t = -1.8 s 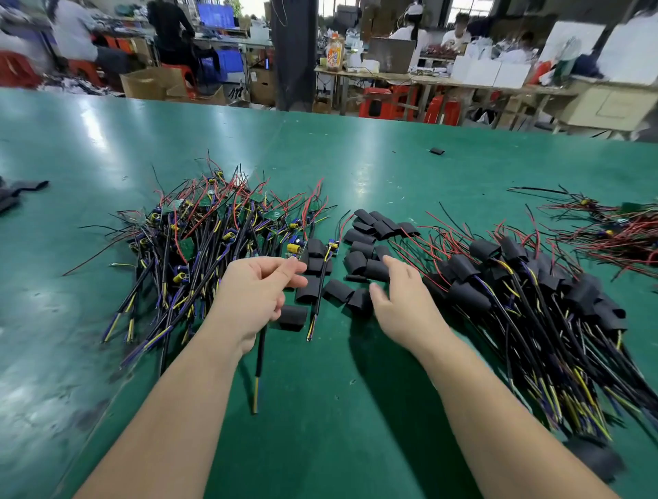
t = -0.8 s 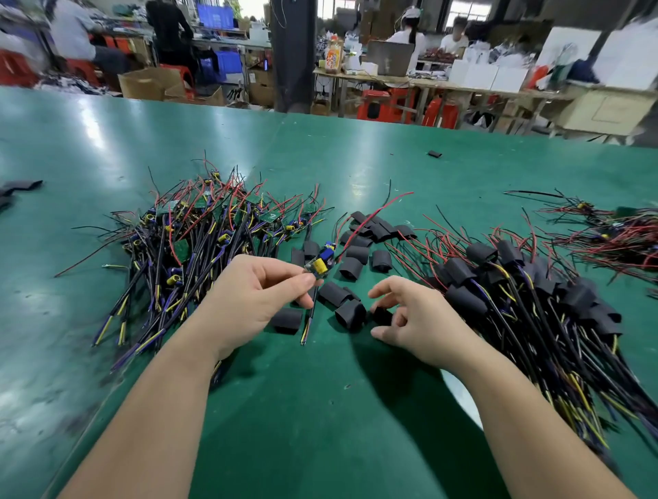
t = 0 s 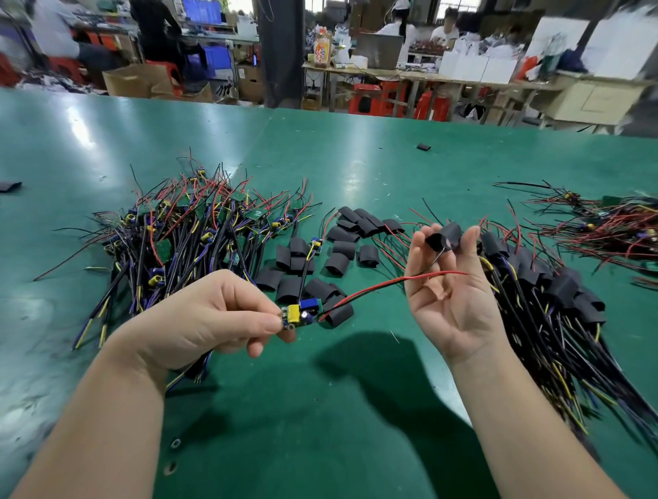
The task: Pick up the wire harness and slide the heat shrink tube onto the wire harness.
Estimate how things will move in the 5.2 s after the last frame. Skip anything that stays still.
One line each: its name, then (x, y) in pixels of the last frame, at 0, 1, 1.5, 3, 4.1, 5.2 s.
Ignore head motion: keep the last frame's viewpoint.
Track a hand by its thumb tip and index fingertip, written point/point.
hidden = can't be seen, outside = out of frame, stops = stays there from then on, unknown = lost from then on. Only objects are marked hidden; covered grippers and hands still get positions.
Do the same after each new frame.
wire harness with small circuit board: (295, 314) (292, 297) (300, 287) (329, 291) (338, 278) (330, 278)
black heat shrink tube: (444, 238) (449, 237) (407, 248) (349, 282) (356, 277) (353, 271)
left hand: (280, 328)/(291, 337) (280, 309)/(291, 322) (291, 301)/(302, 315) (321, 294)/(328, 321) (323, 276)/(323, 276) (318, 283)/(323, 281)
right hand: (478, 228)/(436, 229) (493, 229)/(437, 227) (422, 239)/(405, 245) (353, 293)/(347, 267) (364, 268)/(353, 261) (370, 277)/(350, 247)

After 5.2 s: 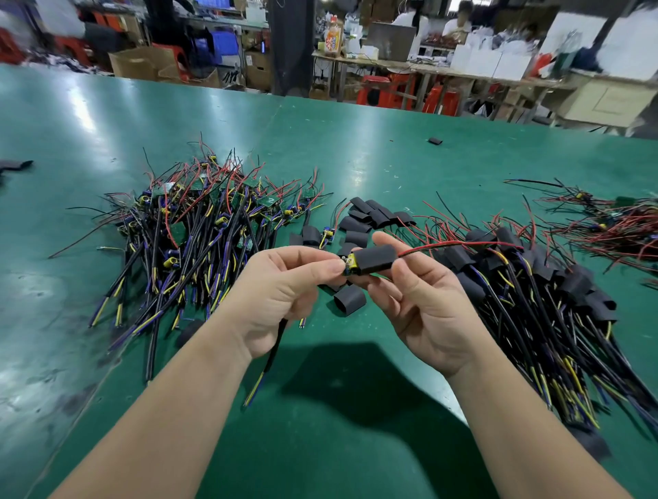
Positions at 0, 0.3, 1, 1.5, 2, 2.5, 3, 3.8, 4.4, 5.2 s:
left hand: (341, 269)/(344, 267) (337, 269)/(343, 269) (344, 275)/(350, 271) (348, 277)/(346, 277) (353, 277)/(355, 277) (348, 272)/(345, 271) (350, 269)/(348, 265) (357, 266)/(350, 261) (352, 264)/(352, 265) (352, 270)/(344, 271)
right hand: (392, 265)/(372, 234) (389, 263)/(370, 232) (378, 271)/(369, 245) (395, 247)/(366, 237) (382, 256)/(366, 246) (385, 254)/(371, 245) (400, 257)/(377, 247) (375, 266)/(373, 244) (373, 266)/(374, 244) (386, 256)/(368, 243)

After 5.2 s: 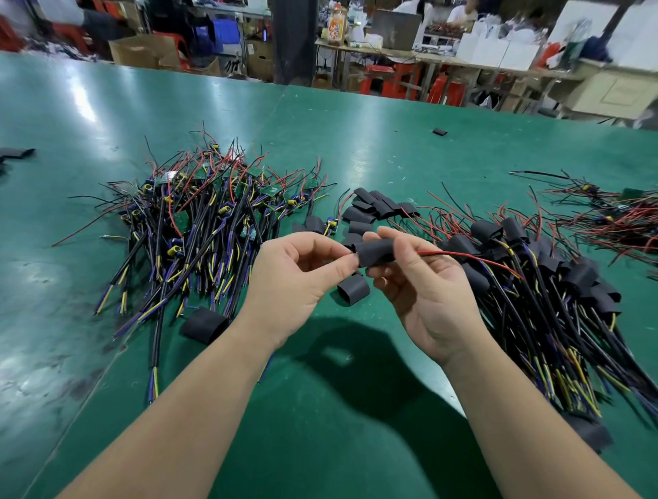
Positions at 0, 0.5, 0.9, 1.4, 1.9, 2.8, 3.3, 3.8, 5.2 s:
wire harness with small circuit board: (358, 255) (364, 261) (439, 232) (495, 243) hidden hidden hidden hidden hidden
black heat shrink tube: (374, 252) (376, 254) (437, 218) (485, 232) hidden hidden hidden hidden hidden
wire harness with small circuit board: hidden hidden hidden hidden (222, 221) (364, 248) (370, 255) (353, 266) (325, 237)
left hand: (358, 260)/(350, 261) (360, 268)/(359, 267) (276, 242)/(277, 232) (243, 247)/(231, 224) (206, 218)/(204, 226) (342, 251)/(340, 246) (355, 262)/(351, 259) (349, 280)/(346, 295) (321, 251)/(329, 261)
right hand: (393, 245)/(375, 232) (377, 260)/(370, 225) (430, 222)/(455, 209) (510, 251)/(491, 238) (452, 250)/(439, 243) (385, 246)/(385, 243) (385, 250)/(400, 248) (368, 265)/(372, 255) (361, 196)/(370, 184)

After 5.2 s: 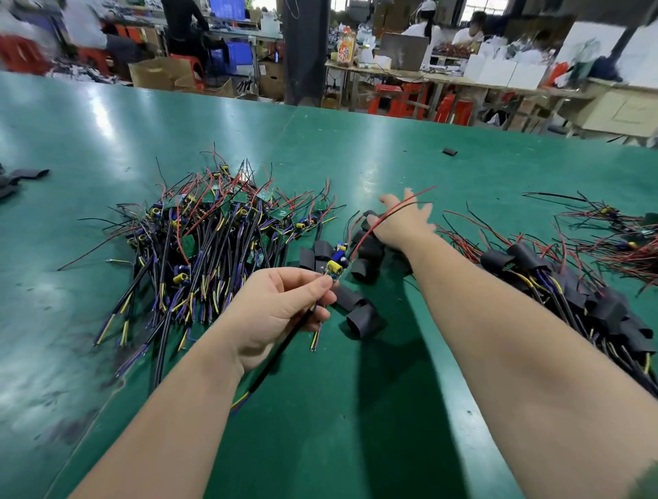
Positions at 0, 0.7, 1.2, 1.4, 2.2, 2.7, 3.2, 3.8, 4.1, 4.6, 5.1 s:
wire harness with small circuit board: (334, 268) (317, 254) (322, 256) (327, 261) (331, 273) (334, 283) (333, 291) (340, 302) (374, 314) stops
black heat shrink tube: hidden hidden hidden hidden (419, 342) (432, 342) (491, 266) (486, 265) (449, 275) (416, 287) (414, 293)
wire harness with straight black cable: (318, 327) (338, 358) (346, 364) stops
black heat shrink tube: (364, 320) (385, 357) (391, 360) stops
left hand: (330, 284)/(338, 293) (314, 268)/(323, 271) (319, 271)/(332, 277) (321, 275)/(332, 284) (325, 286)/(329, 297) (326, 299)/(332, 307) (324, 307)/(328, 315) (331, 315)/(334, 326) (365, 327)/(366, 335) (377, 326)/(365, 342) (362, 320)/(365, 338)
right hand: (371, 219)/(379, 206) (320, 263)/(323, 233) (377, 276)/(374, 285) (399, 300)/(385, 301) (405, 347)/(398, 319) (409, 356)/(412, 334) (512, 252)/(476, 261) (512, 253)/(483, 256) (465, 262)/(447, 267) (429, 291)/(414, 260) (423, 302)/(408, 271)

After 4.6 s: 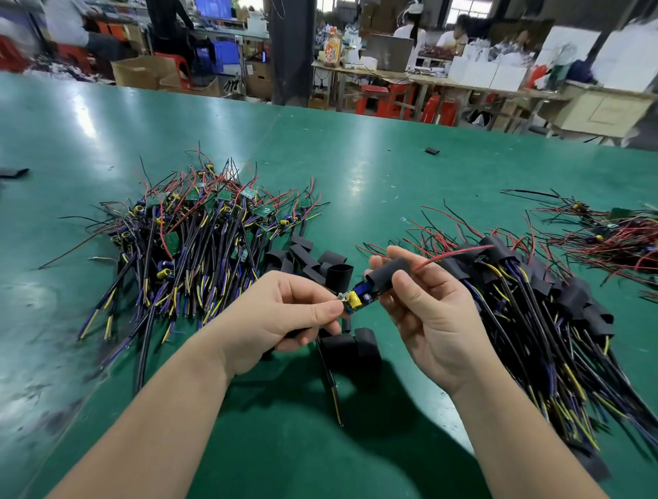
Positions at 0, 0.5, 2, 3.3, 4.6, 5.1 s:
wire harness with small circuit board: (355, 298) (351, 301) (352, 295) (462, 275) hidden hidden
black heat shrink tube: (388, 276) (385, 281) (365, 291) (454, 264) hidden hidden
left hand: (351, 313)/(340, 328) (337, 307)/(340, 324) (347, 301)/(344, 300) (234, 264)/(223, 271) (193, 242)/(216, 254) (200, 266)/(213, 243)
right hand: (398, 278)/(386, 251) (391, 289)/(379, 261) (364, 298)/(359, 285) (450, 275)/(445, 263) (385, 299)/(374, 291) (381, 303)/(368, 296)

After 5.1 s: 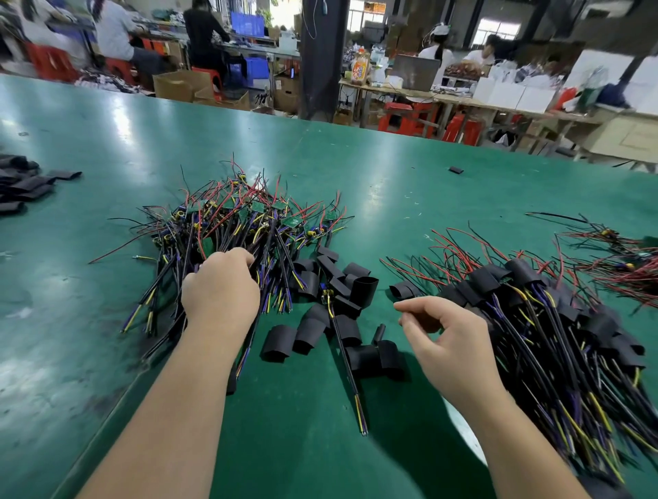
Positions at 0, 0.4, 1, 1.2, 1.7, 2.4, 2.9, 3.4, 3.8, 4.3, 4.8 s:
wire harness with small circuit board: (250, 252) (259, 183) (404, 280) (378, 296) (376, 299) (328, 250) (331, 252) (333, 256) (334, 257) (335, 263) (331, 257)
black heat shrink tube: (364, 290) (364, 290) (364, 290) (364, 290) (364, 290) (364, 290) (373, 282) (371, 285) (364, 296) (354, 311) (364, 321)
left hand: (233, 271)/(246, 250) (238, 232)/(235, 203) (336, 284)/(359, 271) (353, 285)/(367, 286) (359, 301)/(370, 293) (303, 253)/(310, 246) (305, 255)/(312, 249) (309, 257)/(317, 252) (309, 260)/(317, 253) (310, 263)/(319, 256) (306, 259)/(315, 253)
right hand: (405, 318)/(393, 310) (402, 320)/(390, 313) (422, 292)/(425, 273) (394, 305)/(393, 291) (392, 301)/(392, 290) (330, 317)/(351, 317) (346, 295)/(379, 291) (372, 292)/(374, 285) (363, 307)/(376, 305) (350, 327)/(355, 306) (358, 330)/(361, 302)

